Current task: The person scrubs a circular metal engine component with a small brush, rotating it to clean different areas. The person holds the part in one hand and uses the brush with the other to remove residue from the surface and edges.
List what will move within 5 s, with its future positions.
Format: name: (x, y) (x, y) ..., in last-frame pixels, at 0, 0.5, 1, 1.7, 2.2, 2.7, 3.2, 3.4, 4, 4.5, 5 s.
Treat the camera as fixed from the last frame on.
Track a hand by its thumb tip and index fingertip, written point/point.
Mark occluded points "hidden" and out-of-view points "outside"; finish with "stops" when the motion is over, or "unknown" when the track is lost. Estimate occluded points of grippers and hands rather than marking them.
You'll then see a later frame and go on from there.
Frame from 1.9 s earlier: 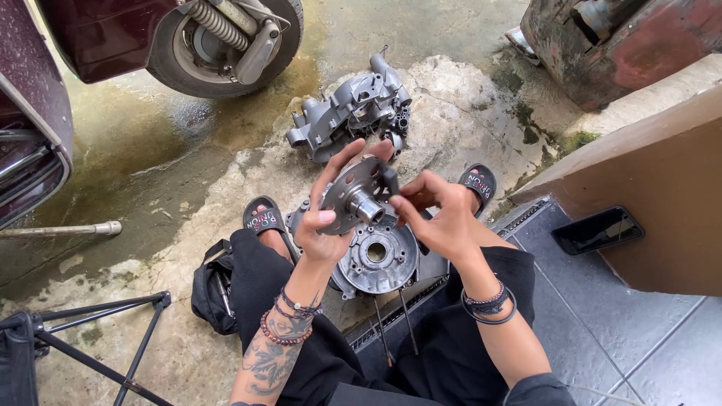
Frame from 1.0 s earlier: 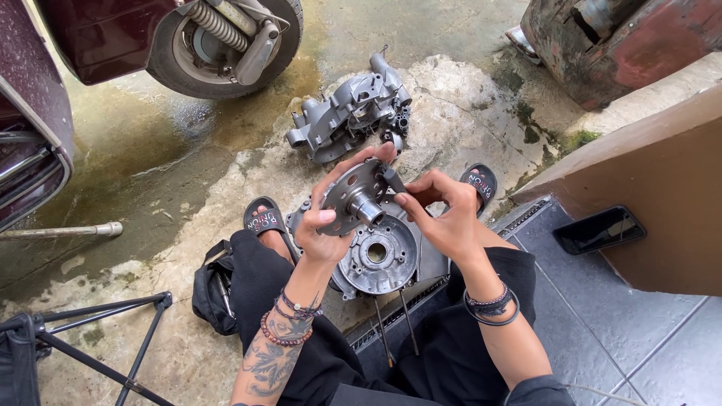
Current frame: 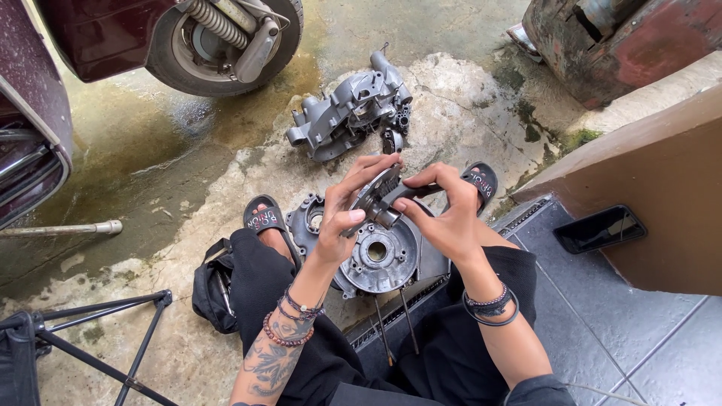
small black brush: (415, 192) (431, 183) (423, 191) (429, 188) (423, 194) (432, 186) (420, 196) (436, 187) (424, 191) (434, 183) (431, 186)
left hand: (360, 222)/(395, 157) (361, 218)/(398, 162) (355, 218)/(395, 163) (354, 217)/(394, 162) (356, 221)/(396, 166) (353, 220)/(395, 165) (355, 219)/(396, 165) (357, 222)/(400, 167) (352, 220)/(395, 164) (359, 219)/(397, 162) (369, 193)/(407, 164)
right hand: (393, 201)/(407, 183) (409, 190)/(425, 175) (400, 203)/(417, 186) (405, 196)/(421, 182) (397, 206)/(416, 190) (411, 190)/(425, 180) (398, 204)/(413, 190) (415, 192)/(427, 180) (399, 204)/(416, 184) (408, 194)/(426, 174) (399, 200)/(420, 181)

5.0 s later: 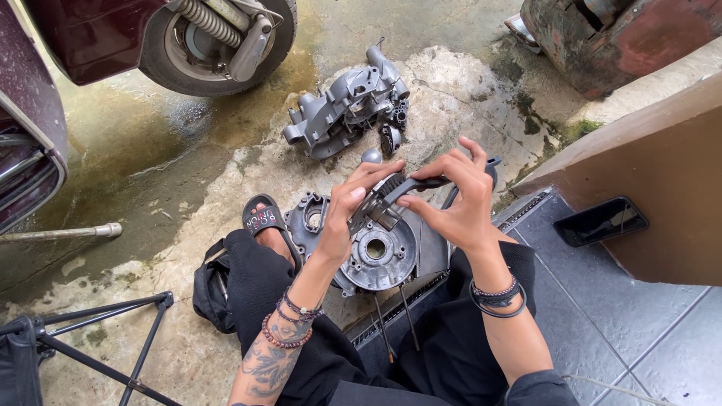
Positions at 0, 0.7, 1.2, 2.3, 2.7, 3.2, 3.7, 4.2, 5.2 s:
small black brush: (425, 183) (424, 185) (405, 200) (409, 197) (410, 198) (419, 194) (417, 195) (414, 199) (422, 191)
left hand: (362, 191)/(400, 161) (360, 185)/(398, 160) (359, 183)/(402, 161) (347, 185)/(400, 166) (350, 189)/(404, 169) (349, 190)/(403, 168) (348, 188)/(403, 167) (350, 188)/(405, 173) (343, 185)/(398, 168)
right hand: (393, 198)/(414, 178) (391, 203)/(412, 181) (374, 222)/(394, 199) (381, 216)/(402, 195) (381, 218)/(403, 197) (387, 211)/(410, 190) (384, 213)/(407, 191) (385, 214)/(406, 195) (387, 209)/(411, 186)

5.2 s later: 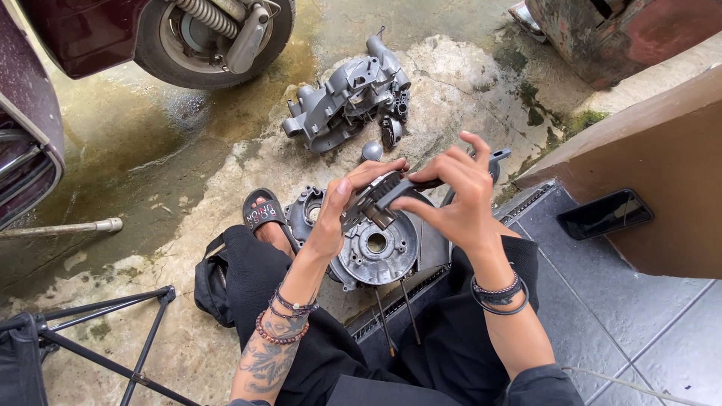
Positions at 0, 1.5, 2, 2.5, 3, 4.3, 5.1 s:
perforated metal disc with shaft: (369, 203) (354, 191) (352, 188) (354, 189) (359, 195) stops
small black brush: (422, 185) (400, 185) (393, 189) (390, 187) (404, 177) (397, 186) (403, 179)
left hand: (341, 179)/(398, 162) (299, 171)/(371, 144) (302, 170)/(365, 137) (318, 177)/(370, 142) (332, 182)/(377, 147) (331, 183)/(381, 148) (334, 184)/(383, 149)
right hand: (387, 204)/(411, 180) (392, 185)/(399, 177) (393, 190)/(395, 190) (393, 193)/(394, 194) (402, 180)/(405, 178) (397, 192)/(399, 189) (404, 184)/(408, 180)

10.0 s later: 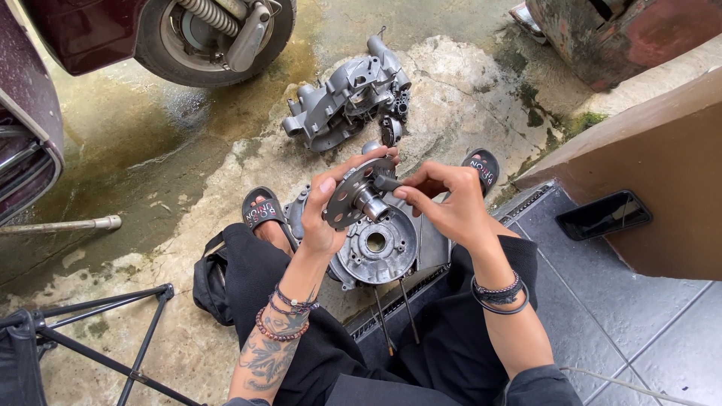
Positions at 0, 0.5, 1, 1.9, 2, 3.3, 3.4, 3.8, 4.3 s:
small black brush: (397, 185) (401, 183) (399, 184) (417, 179) (421, 179) (430, 179) (420, 188) (418, 189) (426, 185)
left hand: (331, 184)/(387, 148) (332, 185)/(384, 148) (333, 183)/(386, 147) (346, 187)/(392, 157) (352, 184)/(396, 159) (354, 177)/(396, 165) (355, 179)/(397, 166) (355, 177)/(398, 166) (349, 180)/(399, 171)
right hand: (396, 193)/(400, 190) (401, 189)/(404, 186) (397, 189)/(402, 186) (405, 185)/(412, 174) (406, 185)/(416, 174) (404, 189)/(419, 176) (396, 200)/(410, 185) (396, 202)/(408, 186) (407, 195)/(419, 182)

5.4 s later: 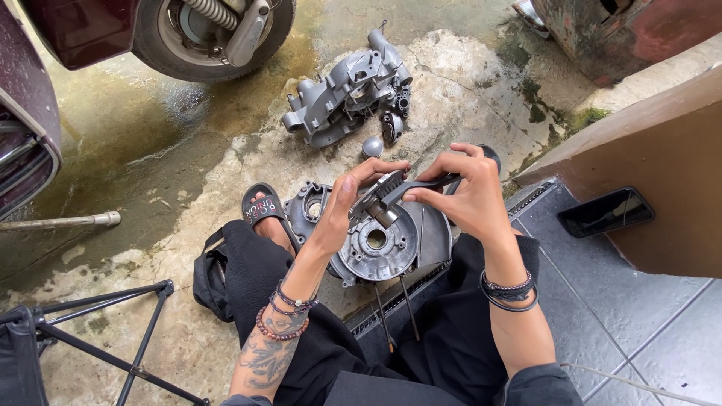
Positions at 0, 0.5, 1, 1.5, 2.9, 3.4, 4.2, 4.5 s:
perforated metal disc with shaft: (373, 198) (371, 199) (365, 196) (338, 173) (342, 177) (336, 175) stops
small black brush: (429, 184) (435, 176) (429, 166) (360, 210) (362, 208) (356, 208) stops
left hand: (349, 175)/(405, 165) (339, 186)/(394, 144) (325, 164)/(393, 139) (276, 154)/(339, 120) (317, 153)/(345, 124) (305, 156)/(336, 123) (297, 153)/(330, 123) (298, 154)/(331, 124)
right hand: (404, 193)/(417, 182) (412, 184)/(425, 172) (420, 163)/(427, 158) (369, 219)/(359, 195) (365, 218)/(355, 201) stops

